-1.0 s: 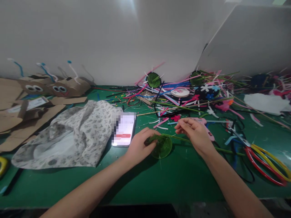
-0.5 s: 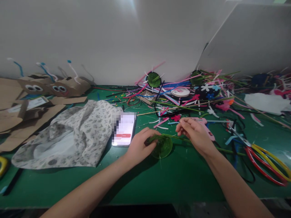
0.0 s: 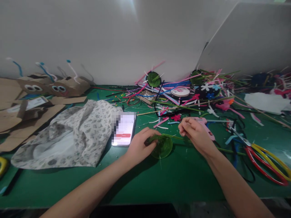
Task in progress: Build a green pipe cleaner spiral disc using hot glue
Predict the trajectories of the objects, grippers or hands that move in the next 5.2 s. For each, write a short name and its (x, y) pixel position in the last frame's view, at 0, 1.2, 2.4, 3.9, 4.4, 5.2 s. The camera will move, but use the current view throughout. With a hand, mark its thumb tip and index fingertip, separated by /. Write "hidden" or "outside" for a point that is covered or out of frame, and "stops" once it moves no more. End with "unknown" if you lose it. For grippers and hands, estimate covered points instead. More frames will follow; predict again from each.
right hand: (181, 122)/(182, 126) (179, 122)/(179, 123) (177, 129)/(179, 128) (177, 131)/(179, 126) (182, 125)/(185, 125) (182, 125)/(183, 123)

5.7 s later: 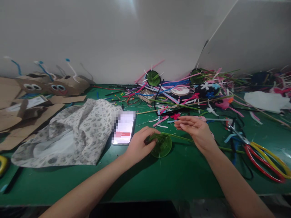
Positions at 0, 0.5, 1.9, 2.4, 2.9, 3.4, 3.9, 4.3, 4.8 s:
right hand: (180, 124)/(178, 119) (178, 125)/(178, 120) (186, 120)/(186, 113) (184, 120)/(183, 115) (179, 124)/(181, 120) (214, 108)/(187, 109) (200, 110)/(188, 106) (188, 121)/(193, 101) (183, 129)/(187, 104)

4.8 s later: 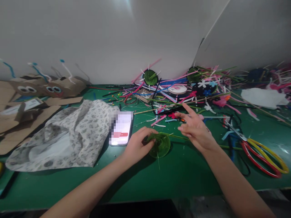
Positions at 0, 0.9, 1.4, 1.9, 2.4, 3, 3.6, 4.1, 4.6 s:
right hand: (180, 128)/(184, 103) (189, 114)/(179, 108) (186, 128)/(182, 111) (217, 111)/(185, 118) (192, 98)/(187, 95) (182, 125)/(165, 124) (174, 119)/(173, 115) (173, 121)/(171, 120) (164, 134)/(163, 135)

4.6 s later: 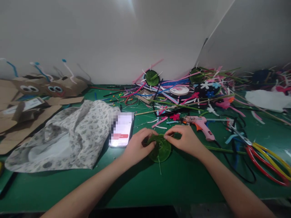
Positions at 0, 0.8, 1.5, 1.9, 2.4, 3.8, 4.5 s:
right hand: (165, 137)/(165, 138) (166, 137)/(164, 138) (164, 136)/(162, 136) (164, 138)/(162, 139) (162, 141)/(162, 137) (164, 142)/(162, 138) (166, 139)/(163, 137)

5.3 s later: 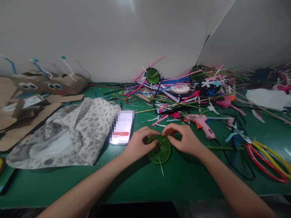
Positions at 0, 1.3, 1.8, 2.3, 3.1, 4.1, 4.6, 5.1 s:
green pipe cleaner spiral disc: (159, 149) (161, 140) (155, 141) (158, 142) (162, 145) (159, 145) stops
left hand: (155, 141)/(160, 135) (152, 133)/(149, 125) (149, 134)/(150, 127) (150, 134)/(152, 131) (157, 157)/(156, 160) (156, 159)/(157, 161) (156, 160)/(158, 160) (155, 158)/(157, 158)
right hand: (171, 137)/(164, 133) (171, 132)/(169, 117) (164, 135)/(165, 122) (168, 133)/(165, 125) (184, 159)/(174, 159) (184, 154)/(171, 140) (182, 157)/(167, 145) (181, 160)/(166, 147)

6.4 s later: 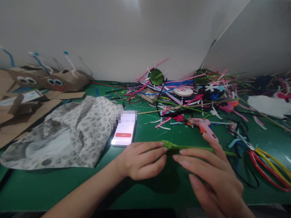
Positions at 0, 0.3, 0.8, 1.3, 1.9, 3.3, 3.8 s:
left hand: (163, 161)/(163, 160) (160, 155)/(165, 154) (155, 140)/(161, 140) (156, 138)/(158, 135) (158, 141)/(159, 134) (162, 142)/(161, 127) (150, 126)/(163, 123)
right hand: (193, 170)/(180, 161) (190, 167)/(177, 158) (179, 150)/(172, 139) (163, 133)/(159, 120) (166, 139)/(161, 127) (172, 126)/(178, 122) (170, 128)/(179, 122)

